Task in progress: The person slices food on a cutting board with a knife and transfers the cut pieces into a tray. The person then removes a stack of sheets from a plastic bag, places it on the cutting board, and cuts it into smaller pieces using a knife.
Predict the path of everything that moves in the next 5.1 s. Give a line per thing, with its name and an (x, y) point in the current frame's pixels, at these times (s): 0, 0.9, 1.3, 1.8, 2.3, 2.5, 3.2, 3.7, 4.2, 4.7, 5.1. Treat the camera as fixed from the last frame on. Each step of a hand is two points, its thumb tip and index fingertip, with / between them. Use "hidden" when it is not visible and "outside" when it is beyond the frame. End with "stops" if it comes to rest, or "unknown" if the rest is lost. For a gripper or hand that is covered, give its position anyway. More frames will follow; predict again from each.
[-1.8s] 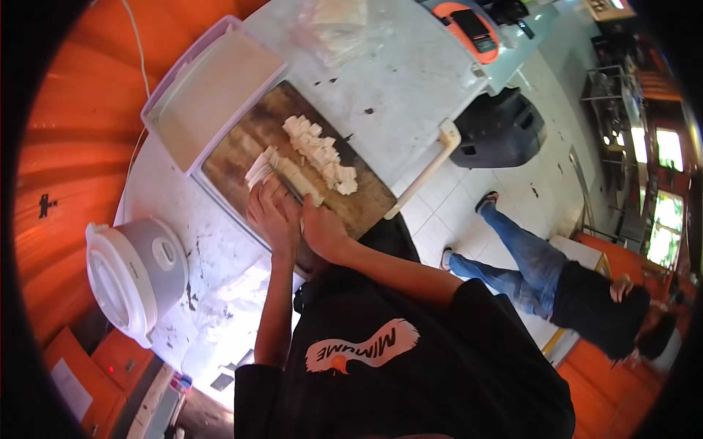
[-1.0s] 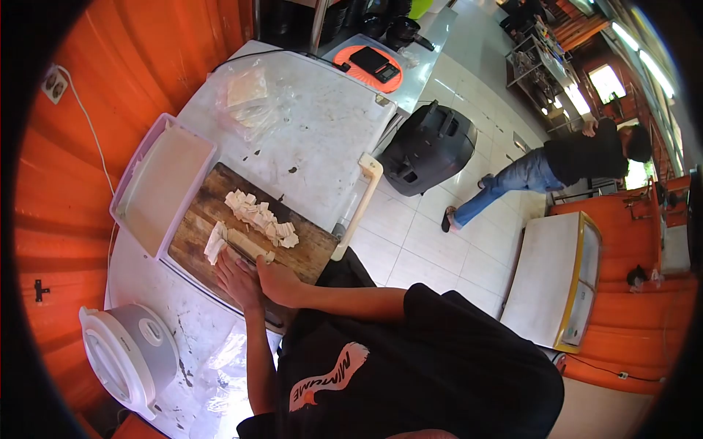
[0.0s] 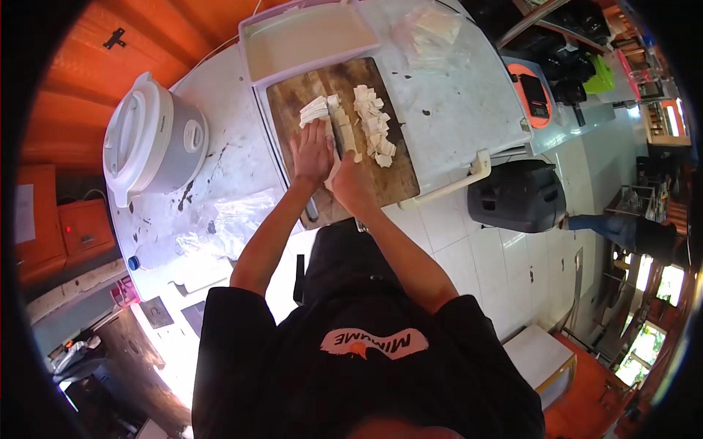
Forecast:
cleaver knife: (337, 136) (344, 125) (356, 128) (450, 122) (453, 129) stops
left hand: (329, 141)/(323, 123) (327, 139)/(320, 122) (327, 138)/(318, 121) (328, 138)/(322, 122) (328, 130)/(321, 115) (355, 133)/(366, 120) (461, 363)/(557, 269) (252, 223)/(548, 310) (252, 245)/(460, 269) (325, 180)/(318, 176) (320, 179)/(309, 169)
right hand: (337, 170)/(349, 161) (345, 149)/(352, 148) (357, 153)/(363, 150) (456, 149)/(464, 137) (553, 113)/(575, 110) (636, 131)/(649, 132) (632, 108)/(632, 105) (601, 119)/(602, 119) (582, 134)/(585, 138) (375, 172)/(374, 168) (336, 167)/(340, 150)

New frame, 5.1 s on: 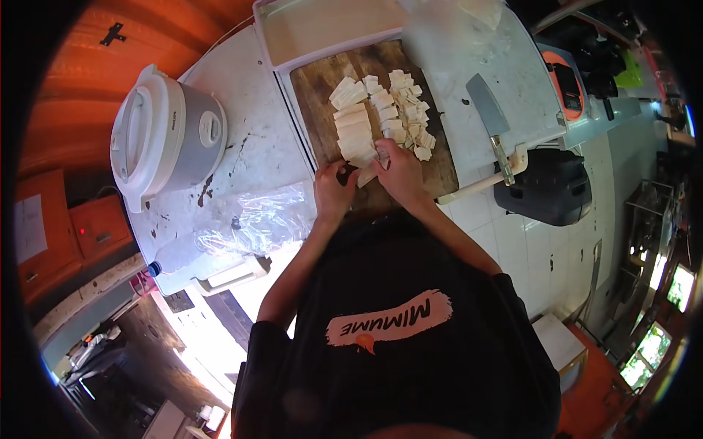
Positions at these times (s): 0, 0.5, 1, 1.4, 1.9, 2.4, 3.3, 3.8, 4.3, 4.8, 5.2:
folded dough strip: (367, 173) (366, 170) (364, 174) (364, 174) (374, 167) (371, 165) (373, 164) (379, 161) (375, 162) (374, 174) (358, 154)
left hand: (355, 173)/(344, 163) (357, 177)/(352, 170) (348, 153)/(343, 150) (349, 154)/(340, 153) (367, 184)/(364, 176) (357, 180)/(355, 176) (368, 178)/(366, 172) (374, 175)/(375, 167) (372, 179)/(375, 166) (362, 184)/(364, 176) (346, 166)/(347, 157)
right hand: (374, 161)/(378, 143) (382, 175)/(380, 167) (370, 150)/(374, 144) (371, 150)/(374, 146) (391, 173)/(386, 160) (392, 169)/(387, 157) (384, 166)/(385, 160) (381, 169)/(389, 160) (384, 176)/(384, 162) (387, 174)/(382, 168) (372, 163)/(365, 150)

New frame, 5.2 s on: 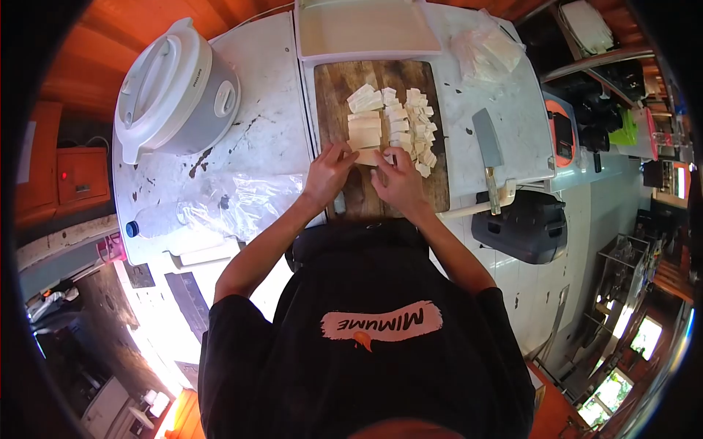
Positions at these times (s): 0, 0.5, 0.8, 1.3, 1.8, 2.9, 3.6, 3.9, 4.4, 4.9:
left hand: (351, 166)/(356, 157) (359, 159)/(356, 146) (347, 142)/(342, 139) (353, 147)/(346, 146) (353, 144)/(348, 141) (352, 156)/(348, 159) (346, 110)/(345, 111) (354, 100)/(348, 94) (359, 110)/(360, 102) (357, 99)/(360, 91)
right hand: (377, 168)/(375, 155) (377, 164)/(378, 153) (381, 145)/(382, 140) (372, 163)/(378, 151) (379, 154)/(384, 153) (379, 163)/(380, 161) (383, 110)/(384, 111) (378, 94)/(373, 84) (381, 102)/(376, 97) (373, 94)/(372, 92)

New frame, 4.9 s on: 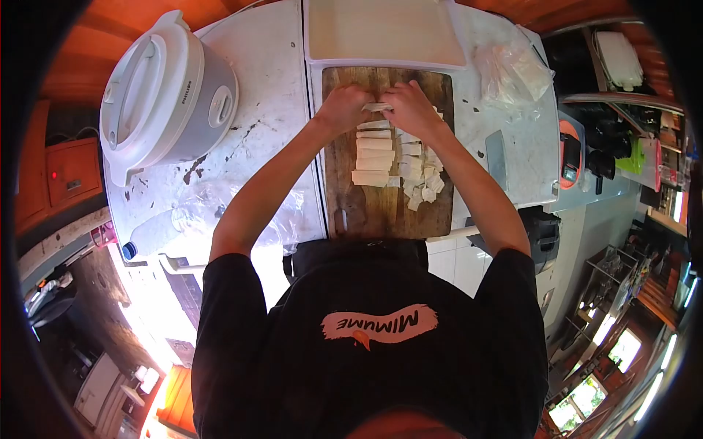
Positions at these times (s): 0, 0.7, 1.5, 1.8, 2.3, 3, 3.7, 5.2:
bunch of thin dough strips: (377, 106) (369, 99) (368, 99) (369, 99) (373, 100) (389, 106) (373, 125) (373, 132)
left hand: (369, 113)/(372, 104) (360, 110)/(361, 100) (354, 108)/(355, 97) (353, 108)/(355, 98) (365, 105)/(365, 96) (379, 111)/(382, 98) (366, 123)/(367, 120) (370, 131)/(370, 125)
right hand: (386, 110)/(386, 108) (387, 110)/(385, 101) (392, 131)/(390, 129) (390, 130)/(386, 127) (390, 100)/(390, 89) (420, 101)/(419, 101) (388, 123)/(383, 119) (389, 130)/(388, 124)

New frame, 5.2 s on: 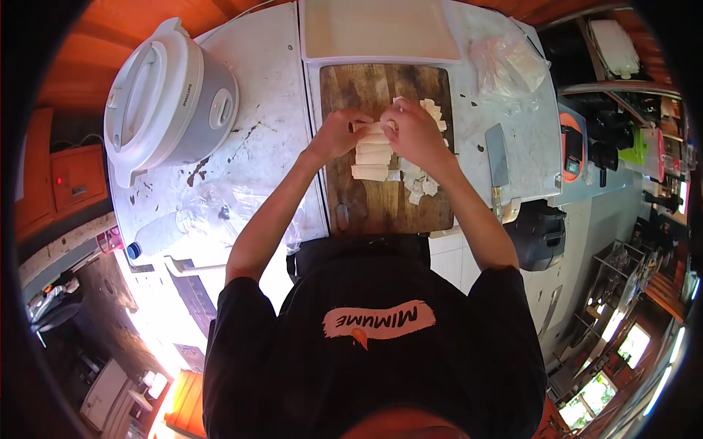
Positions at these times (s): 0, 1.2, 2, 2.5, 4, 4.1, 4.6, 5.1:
left hand: (367, 128)/(368, 122) (374, 133)/(379, 124) (363, 159)/(378, 126) (349, 170)/(383, 127) (404, 146)/(400, 138) (401, 145)/(398, 137) (402, 143)/(388, 143) (398, 140)/(393, 119)
right hand: (386, 125)/(384, 119) (369, 185)/(365, 180) (392, 159)/(397, 156) (391, 174)/(397, 168) (494, 201)/(499, 196) stops

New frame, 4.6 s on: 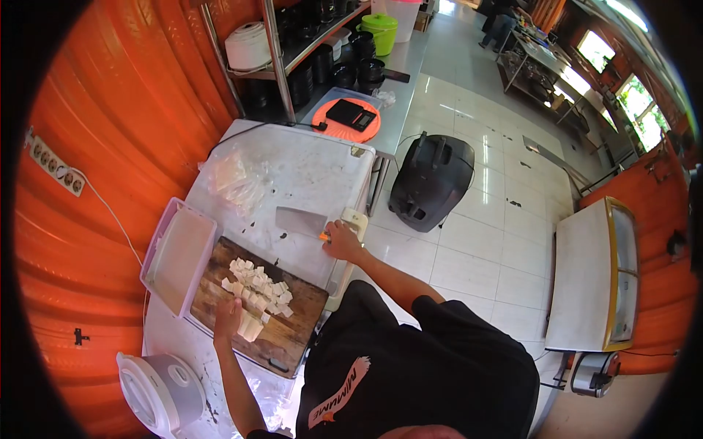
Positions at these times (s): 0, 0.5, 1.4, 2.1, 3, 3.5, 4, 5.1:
cleaver knife: (311, 226) (311, 225) (296, 223) stops
left hand: (239, 303)/(240, 309) (237, 304)/(229, 297) (235, 307)/(226, 299) (234, 309)/(225, 300) (231, 314)/(220, 304) (236, 349)/(227, 347) (256, 349)/(241, 347) (257, 348)/(240, 347)
right hand: (326, 246)/(328, 233) (326, 244)/(328, 231) (311, 242)/(313, 232) stops

